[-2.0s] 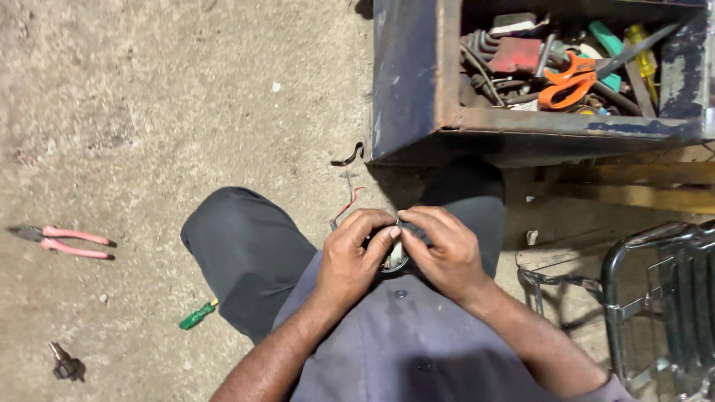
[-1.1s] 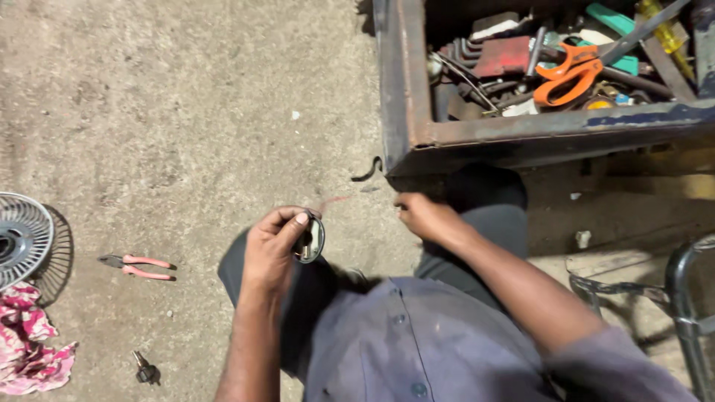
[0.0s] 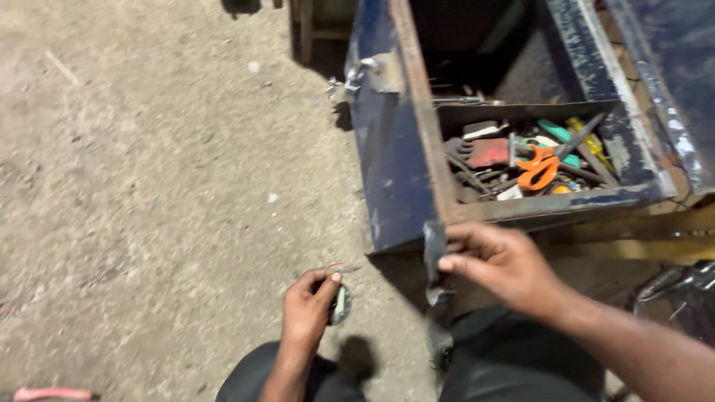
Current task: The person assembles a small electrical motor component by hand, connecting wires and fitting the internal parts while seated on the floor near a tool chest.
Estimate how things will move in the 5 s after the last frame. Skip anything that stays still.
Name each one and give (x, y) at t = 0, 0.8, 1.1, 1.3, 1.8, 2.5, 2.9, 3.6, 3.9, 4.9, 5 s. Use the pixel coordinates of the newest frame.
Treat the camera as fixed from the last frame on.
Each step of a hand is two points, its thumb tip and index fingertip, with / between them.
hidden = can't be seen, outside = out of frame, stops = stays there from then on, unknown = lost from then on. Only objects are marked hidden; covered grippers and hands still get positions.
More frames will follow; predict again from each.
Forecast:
round motor end cap with wires: (336, 303) (448, 246) (438, 236) (437, 234) (438, 236) (400, 263) (430, 216) (430, 216) (427, 219) (424, 221) (424, 212)
black sandpaper strip: (436, 274) (450, 216) (454, 213) (454, 207) (446, 202) (438, 211) (434, 196) (437, 194) (436, 196) (424, 203) (428, 195)
left hand: (337, 277)/(340, 277) (455, 215)/(438, 214) (439, 210)/(426, 211) (438, 205)/(423, 205) (441, 210)/(425, 207) (396, 231)/(395, 235) (437, 206)/(428, 205) (433, 211)/(424, 215) stops
right hand: (446, 264)/(435, 241) (455, 241)/(448, 199) (452, 238)/(452, 188) (449, 238)/(451, 187) (444, 240)/(443, 188) (438, 235)/(436, 189) (438, 239)/(435, 190) (435, 242)/(437, 189) (434, 243)/(438, 190) (430, 244)/(427, 194) (430, 243)/(431, 193)

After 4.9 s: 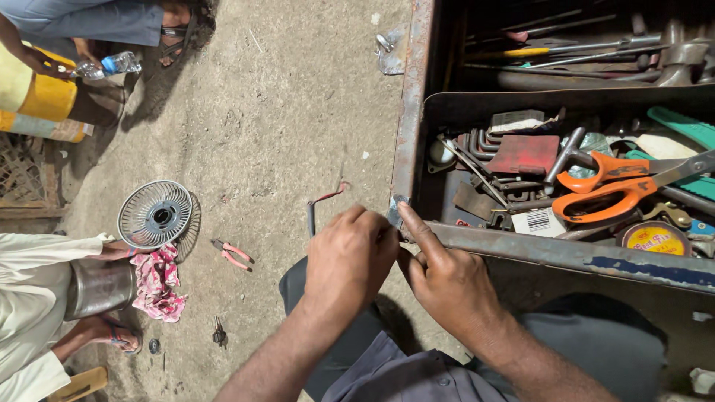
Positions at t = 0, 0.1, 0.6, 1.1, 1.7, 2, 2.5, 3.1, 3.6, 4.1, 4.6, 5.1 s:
round motor end cap with wires: (382, 237) (389, 225) (384, 240) (390, 228) (390, 232) (383, 238) (395, 226) (390, 237) (390, 241) (400, 233) (405, 217) (375, 257)
black sandpaper strip: (395, 214) (400, 206) (398, 212) (405, 203) (404, 207) (401, 209) (408, 201) (409, 204) (410, 207) (416, 201) (420, 190) (429, 182)
left hand: (396, 228)/(386, 227) (395, 225)/(381, 230) (391, 228)/(385, 227) (396, 229)/(387, 229) (398, 227)/(386, 230) (394, 232)/(383, 233) (400, 223)/(386, 226) (398, 232)/(386, 237) (400, 239)/(389, 240) (405, 230)/(393, 231) (409, 219)/(395, 215) (405, 215)/(394, 214)
right hand: (411, 257)/(403, 203) (406, 257)/(403, 204) (416, 255)/(405, 200) (418, 253)/(406, 200) (417, 255)/(407, 201) (414, 255)/(406, 201) (416, 257)/(405, 203) (421, 253)/(410, 200) (420, 253)/(415, 202) (429, 251)/(414, 200) (418, 254)/(410, 201) (421, 250)/(408, 201)

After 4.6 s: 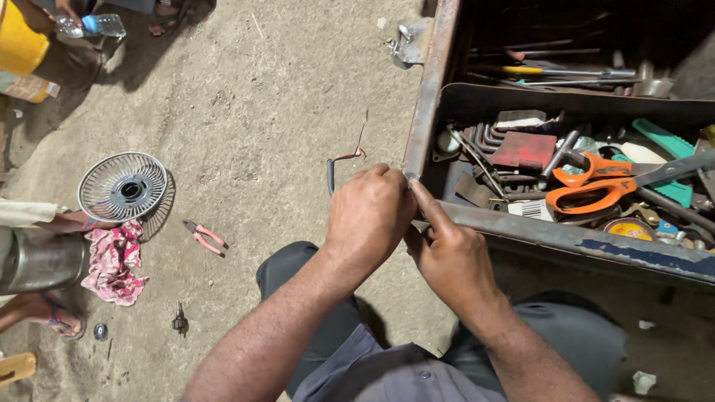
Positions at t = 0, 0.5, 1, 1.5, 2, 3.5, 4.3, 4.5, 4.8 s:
round motor end cap with wires: (404, 192) (368, 228) (335, 262) (341, 218) (330, 227) (316, 210) (325, 216) (317, 217) (310, 218)
black sandpaper strip: (410, 181) (421, 174) (435, 199) (438, 224) (437, 245) stops
left hand: (408, 194)/(394, 190) (404, 191)/(393, 189) (337, 231)/(336, 227) (336, 192)/(344, 194) (312, 212)/(322, 205) (305, 208)/(307, 190) (301, 205)/(307, 195) stops
right hand: (410, 230)/(413, 176) (414, 226)/(411, 176) (401, 241)/(415, 183) (385, 249)/(391, 230) (348, 214)/(347, 194) (329, 199)/(330, 178) (347, 194)/(348, 182) (331, 199)/(330, 185) (318, 202)/(314, 189)

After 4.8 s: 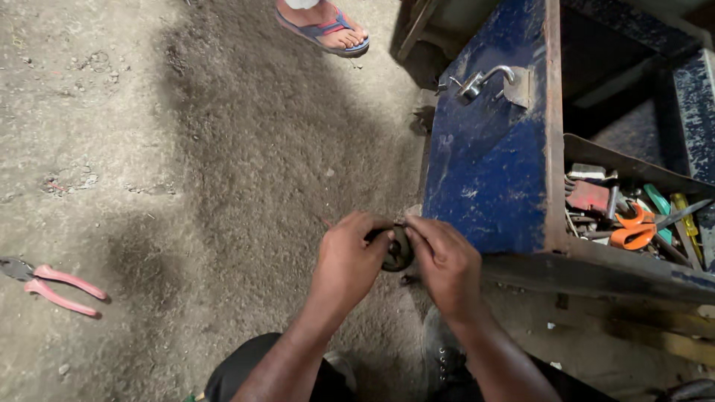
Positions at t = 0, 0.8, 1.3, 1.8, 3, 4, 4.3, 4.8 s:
round motor end cap with wires: (394, 248) (399, 235) (400, 233) (388, 230) (396, 218) (369, 202) (378, 198) (385, 208)
left hand: (389, 234)/(387, 224) (387, 223)/(385, 213) (387, 224)/(385, 214) (378, 214)/(377, 205) (382, 214)/(382, 201) (357, 197)/(354, 185) (362, 194)/(358, 181) (371, 206)/(368, 195)
right hand: (410, 231)/(412, 216) (410, 231)/(409, 218) (409, 230)/(409, 217) (401, 222)/(402, 208) (400, 222)/(402, 208) (403, 106)/(446, 73) (408, 177)/(405, 163) (392, 218)/(393, 194)

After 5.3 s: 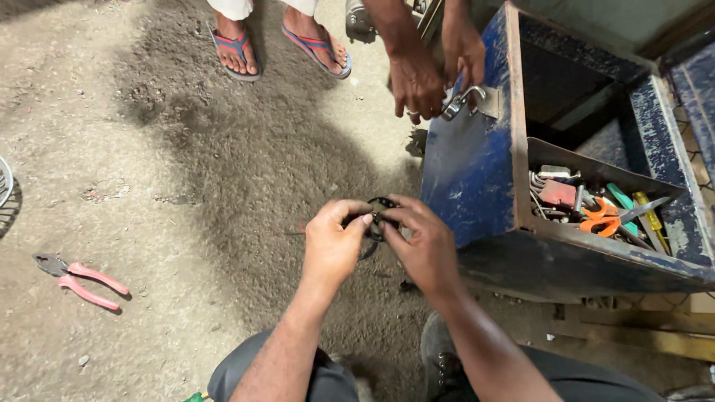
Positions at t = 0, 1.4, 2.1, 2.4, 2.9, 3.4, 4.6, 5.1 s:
round motor end cap with wires: (379, 219) (346, 291) (339, 306) (337, 310) (337, 308) (340, 310) (340, 313) (339, 316)
left hand: (367, 218)/(367, 209) (335, 304)/(327, 279) (331, 320)/(324, 298) (332, 322)/(324, 300) (331, 321)/(323, 301) (328, 322)/(323, 299) (323, 327)/(323, 310) (323, 320)/(321, 310)
right hand: (385, 225)/(384, 209) (355, 296)/(351, 279) (348, 307)/(340, 295) (346, 309)/(340, 296) (345, 310)/(342, 300) (350, 307)/(341, 289) (353, 317)/(334, 293) (355, 324)/(337, 294)

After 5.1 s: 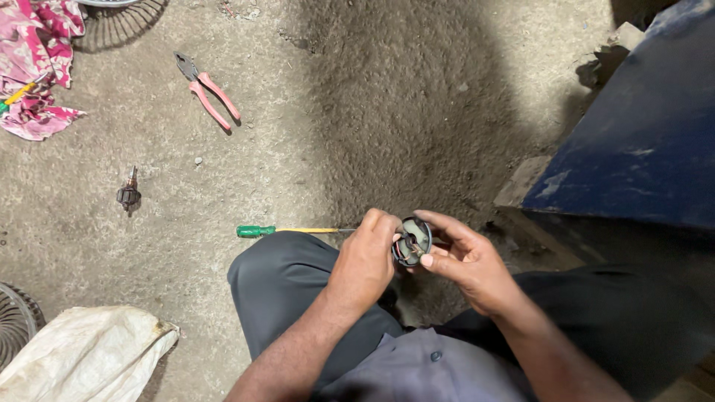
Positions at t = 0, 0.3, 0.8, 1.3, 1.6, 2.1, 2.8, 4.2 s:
round motor end cap with wires: (411, 241) (412, 242) (415, 239) (413, 235) (412, 237) (427, 231) (431, 232) (403, 256)
black sandpaper strip: (493, 228) (493, 228) (493, 228) (493, 228) (493, 228) (493, 228) (493, 228) (482, 245)
left hand: (393, 236)/(396, 226) (389, 236)/(396, 227) (393, 238)/(397, 228) (399, 236)/(397, 226) (390, 237)/(398, 223) (408, 229)/(411, 215) (423, 223)/(425, 214) (401, 228)/(408, 221)
right hand: (426, 259)/(418, 217) (429, 254)/(418, 215) (431, 255)/(423, 215) (426, 259)/(421, 215) (426, 259)/(423, 214) (446, 247)/(435, 208) (443, 252)/(439, 211) (489, 231)/(480, 230)

